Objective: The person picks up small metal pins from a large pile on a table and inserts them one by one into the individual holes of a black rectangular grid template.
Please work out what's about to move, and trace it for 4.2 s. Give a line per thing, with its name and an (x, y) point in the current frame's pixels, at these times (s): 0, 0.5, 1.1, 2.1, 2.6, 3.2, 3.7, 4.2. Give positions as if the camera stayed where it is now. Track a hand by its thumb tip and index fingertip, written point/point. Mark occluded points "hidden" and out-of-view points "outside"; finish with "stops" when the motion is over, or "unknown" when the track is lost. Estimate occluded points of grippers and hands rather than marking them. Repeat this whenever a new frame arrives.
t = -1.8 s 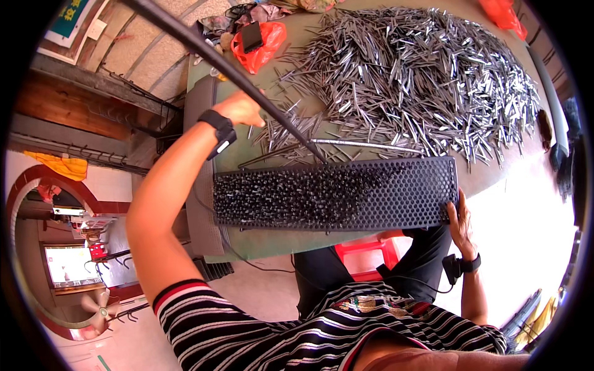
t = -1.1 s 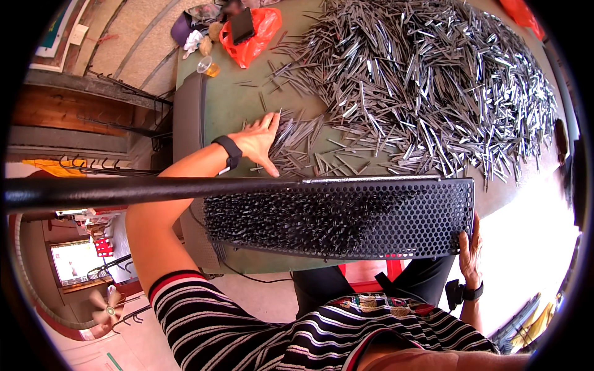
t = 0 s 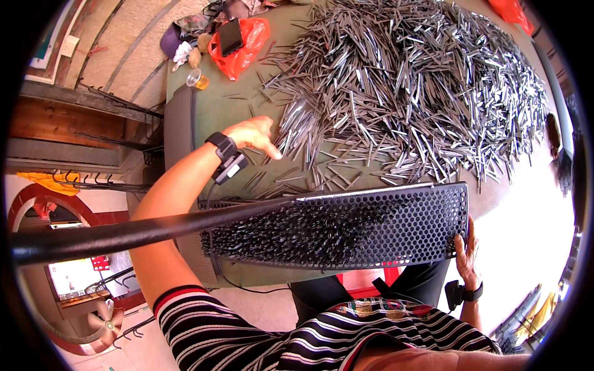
bundle of metal pins: (293, 128) (302, 116) (304, 118) (303, 116) (259, 83) (217, 89) (284, 77) (306, 103)
left hand: (276, 160)/(267, 121) (319, 157)/(276, 120) (304, 141)/(290, 127) (302, 132)/(294, 127) (268, 96)/(268, 96) (232, 89)/(232, 87) (287, 88)/(284, 85) (317, 105)/(304, 94)
right hand: (457, 235)/(466, 213) (456, 237)/(465, 214) (455, 237)/(463, 214) (454, 237)/(462, 213) (504, 209)/(508, 190) unknown

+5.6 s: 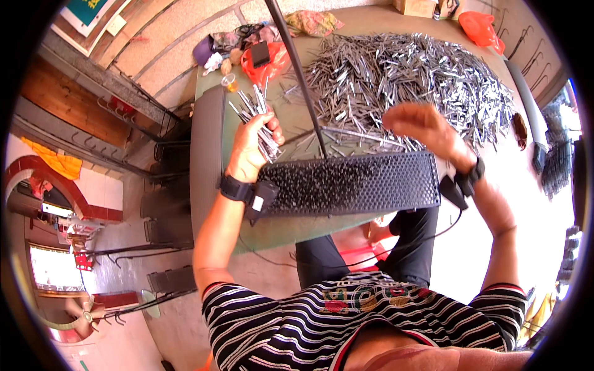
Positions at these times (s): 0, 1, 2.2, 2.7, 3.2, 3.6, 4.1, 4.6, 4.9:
black perforated grid rack with rod: (343, 185) (343, 185) (343, 185) (343, 185) (343, 185) (343, 185) (329, 176) (331, 174) (332, 179)
bundle of metal pins: (259, 124) (273, 222) (331, 239) (365, 231) (360, 215) (352, 224) (277, 239) (257, 227) (248, 239)
left hand: (270, 114)/(270, 112) (281, 215)/(272, 211) (341, 246)/(346, 231) (374, 235)/(377, 223) (367, 207)/(371, 203) (366, 213)/(365, 209) (280, 229)/(277, 227) (267, 221)/(266, 224) (256, 228)/(254, 230)
right hand: (393, 124)/(384, 115) (259, 234)/(260, 209) (333, 222)/(326, 211) (375, 203)/(374, 201) (389, 196)/(386, 192) (365, 246)/(365, 232) (435, 186)/(443, 173) (430, 180)/(437, 167) (351, 232)/(344, 223)

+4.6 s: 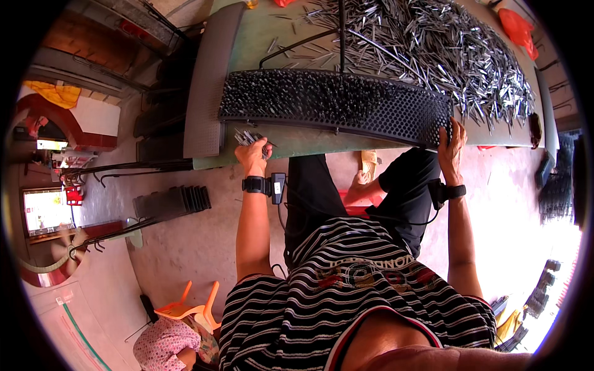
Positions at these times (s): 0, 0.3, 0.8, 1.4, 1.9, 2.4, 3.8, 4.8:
bundle of metal pins: (251, 142) (240, 152) (237, 162) (262, 129) (260, 124) (286, 117) (352, 123) (352, 126)
single metal pin: (271, 143) (271, 143) (261, 129) (450, 144) (453, 140) (456, 135) hidden hidden
left hand: (264, 137)/(261, 140) (250, 142)/(248, 143) (243, 151)/(241, 152) (272, 121)/(269, 121) (272, 117)/(269, 116) (299, 109)/(295, 104) (369, 125)/(365, 116) (370, 127)/(365, 120)
right hand: (444, 129)/(452, 117) (354, 157)/(349, 145) (266, 145)/(266, 139) (444, 137)/(444, 135) (452, 131)/(447, 129) (461, 131)/(459, 129) (378, 109)/(377, 112) (376, 106)/(377, 107)

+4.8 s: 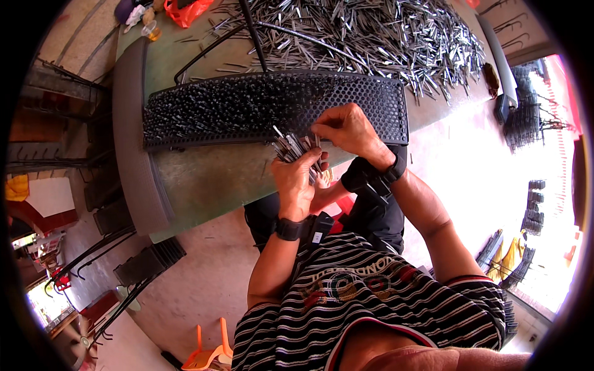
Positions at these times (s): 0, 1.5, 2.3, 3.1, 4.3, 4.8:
bundle of metal pins: (298, 153) (296, 156) (295, 156) (289, 159) stops
left hand: (318, 149)/(310, 142) (315, 152)/(309, 143) (315, 151)/(307, 144) (307, 154)/(301, 145) stops
right hand: (319, 123)/(321, 122) (327, 101)/(328, 95) (319, 117)/(321, 117) (311, 119)/(314, 112) (312, 133)/(316, 130) (306, 119)/(307, 115)

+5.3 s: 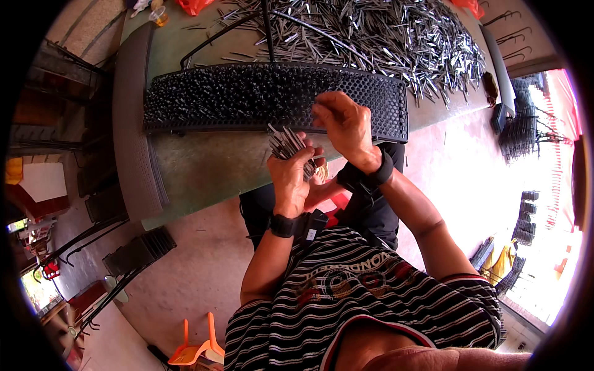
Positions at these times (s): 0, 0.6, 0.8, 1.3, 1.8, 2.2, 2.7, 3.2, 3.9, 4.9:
bundle of metal pins: (292, 148) (288, 149) (300, 146) (305, 140) (307, 139) (304, 141) (305, 142) (303, 141) (302, 142) (299, 149)
left hand: (312, 146)/(304, 137) (307, 146)/(300, 136) (319, 143)/(312, 133) (325, 140)/(319, 131) (325, 138)/(321, 130) (321, 139)/(317, 133) (323, 138)/(317, 133) (320, 136)/(315, 132) (316, 136)/(313, 133) (318, 147)/(314, 139)
right hand: (317, 109)/(320, 103) (313, 120)/(316, 115) (325, 124)/(327, 124) (338, 86)/(341, 80) (331, 120)/(331, 118) (342, 89)/(343, 84) (329, 116)/(328, 113) (345, 90)/(343, 90) (329, 140)/(324, 127) (338, 93)/(340, 87)

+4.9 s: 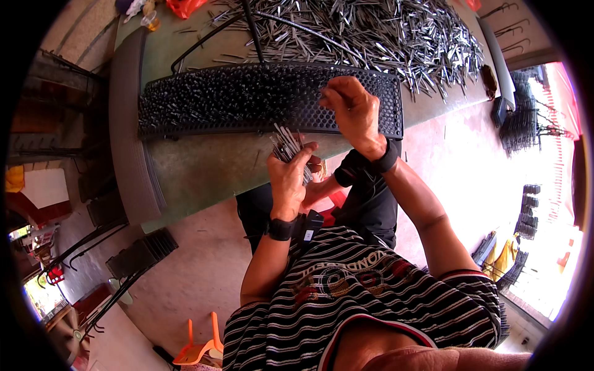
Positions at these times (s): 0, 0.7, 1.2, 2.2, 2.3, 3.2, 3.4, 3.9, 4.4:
left hand: (310, 146)/(306, 139) (313, 144)/(305, 137) (310, 147)/(302, 139) (317, 152)/(314, 144) (316, 152)/(313, 143) (311, 150)/(308, 145) (305, 148)/(301, 143) (306, 148)/(301, 141) (297, 145)/(294, 139)
right hand: (328, 91)/(330, 85) (315, 124)/(315, 120) (318, 103)/(317, 98) (322, 99)/(322, 97) (318, 103)/(318, 99) (315, 102)/(317, 97) (308, 112)/(308, 107) (316, 117)/(318, 113) (304, 117)/(304, 112)

